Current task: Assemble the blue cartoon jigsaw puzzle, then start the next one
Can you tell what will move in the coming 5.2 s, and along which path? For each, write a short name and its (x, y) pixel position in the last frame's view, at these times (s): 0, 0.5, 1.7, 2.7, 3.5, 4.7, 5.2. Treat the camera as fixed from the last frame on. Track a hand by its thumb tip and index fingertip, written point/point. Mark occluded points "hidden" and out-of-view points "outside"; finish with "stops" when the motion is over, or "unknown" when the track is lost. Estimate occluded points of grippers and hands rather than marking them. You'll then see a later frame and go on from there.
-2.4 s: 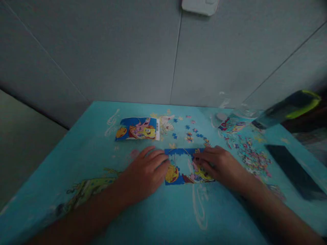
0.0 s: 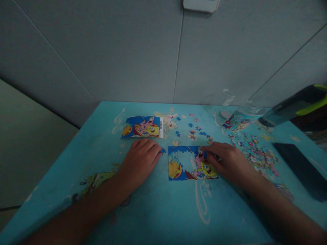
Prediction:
blue and pink puzzle piece: (203, 133) (203, 133) (200, 135) (194, 159) (197, 158) (215, 133) hidden
left hand: (160, 154)/(160, 152) (162, 154)/(161, 155) (171, 168)/(176, 166) stops
right hand: (208, 155)/(201, 152) (208, 155)/(200, 151) (202, 136)/(202, 137) (202, 163)/(194, 161) (201, 163)/(196, 161) (217, 136)/(215, 132) (200, 126)/(199, 125)

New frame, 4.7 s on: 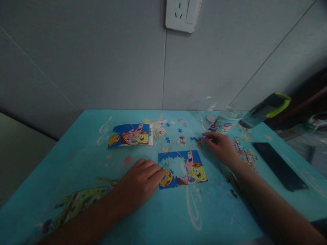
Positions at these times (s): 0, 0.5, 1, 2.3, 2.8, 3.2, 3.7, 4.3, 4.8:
small pink puzzle piece: (185, 125) (185, 125) (183, 126) (186, 170) (184, 174) (175, 169) (179, 160) (182, 157) (182, 160)
left hand: (162, 177)/(167, 175) (162, 177)/(166, 175) (162, 179)/(166, 177) (162, 178)/(166, 176) (161, 178)/(166, 177) (163, 170)/(166, 169) (160, 177)/(168, 170) (164, 182)/(168, 180) (165, 183)/(171, 181)
right hand: (204, 140)/(202, 136) (189, 131)/(188, 130) (184, 127)/(186, 126) (193, 171)/(187, 174) (192, 180)/(185, 183) (181, 176)/(173, 171) (183, 164)/(176, 163) (188, 164)/(183, 157) (185, 164)/(183, 161)

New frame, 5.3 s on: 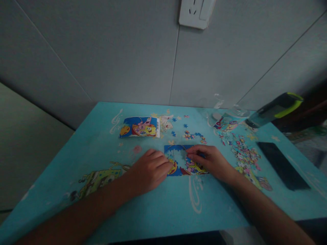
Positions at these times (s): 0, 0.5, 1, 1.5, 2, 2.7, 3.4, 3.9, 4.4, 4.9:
pink patterned puzzle piece: (193, 136) (193, 136) (193, 136) (193, 136) (193, 136) (192, 136) (198, 143) (195, 148) (192, 155) (189, 156)
right hand: (190, 156)/(186, 154) (186, 159)/(182, 157) (188, 157)/(184, 155) (207, 139)/(203, 138) (199, 148)/(193, 146) (194, 137)/(192, 135) (200, 145)/(195, 143) (197, 149)/(197, 150) (194, 157)/(190, 157) (192, 158)/(189, 159)

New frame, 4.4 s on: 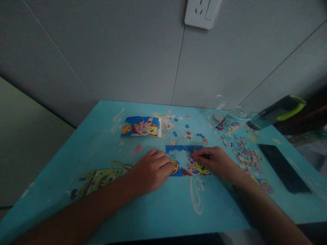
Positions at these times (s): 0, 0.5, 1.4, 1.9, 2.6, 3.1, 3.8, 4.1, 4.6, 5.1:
multicolored puzzle piece: (205, 142) (205, 142) (205, 142) hidden hidden (208, 143) (208, 144) (206, 143) (199, 151) (198, 151)
right hand: (195, 158)/(191, 158) (193, 159)/(190, 159) (215, 137)/(212, 134) (200, 152)/(195, 151) (207, 144)/(202, 140) (213, 143)/(212, 144) (210, 147)/(209, 147) (210, 145)/(208, 146) (202, 155)/(199, 152) (202, 154)/(195, 152)

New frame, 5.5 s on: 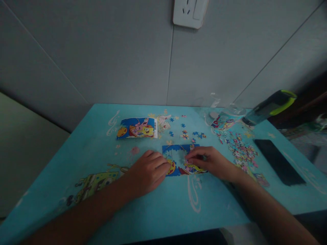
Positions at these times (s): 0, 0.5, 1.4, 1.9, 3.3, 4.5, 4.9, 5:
multicolored puzzle piece: (186, 160) (182, 160) (188, 157) (177, 167) (184, 163) (201, 142) hidden hidden
left hand: (167, 171)/(172, 169) (167, 171)/(171, 169) (167, 171)/(171, 169) (176, 173)/(176, 172) (175, 180)/(180, 173) (162, 161)/(167, 158) (164, 164)/(172, 159) (166, 165)/(174, 162)
right hand: (190, 161)/(186, 161) (188, 162)/(180, 161) (189, 158)/(188, 159) (180, 168)/(179, 168) (185, 162)/(184, 165) (205, 141)/(202, 142) (212, 135)/(208, 136) (208, 136)/(204, 137)

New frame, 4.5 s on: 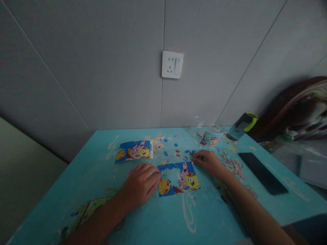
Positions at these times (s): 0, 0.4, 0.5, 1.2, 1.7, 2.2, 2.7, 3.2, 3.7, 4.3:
dark blue puzzle piece: (192, 152) (192, 152) (192, 152) (192, 152) (191, 153) (194, 153) (182, 166) (172, 179) (171, 180) (173, 181)
left hand: (157, 180)/(162, 176) (160, 182)/(167, 178) (161, 184)/(168, 180) (162, 186)/(166, 185) stops
right hand: (195, 158)/(194, 158) (200, 151)/(198, 152) (197, 153)/(195, 153) (196, 155)/(195, 154) (195, 156)/(194, 152) (197, 155)/(196, 152) (187, 167)/(187, 168) (178, 180)/(176, 180) (179, 182)/(176, 180) (180, 182)/(179, 184)

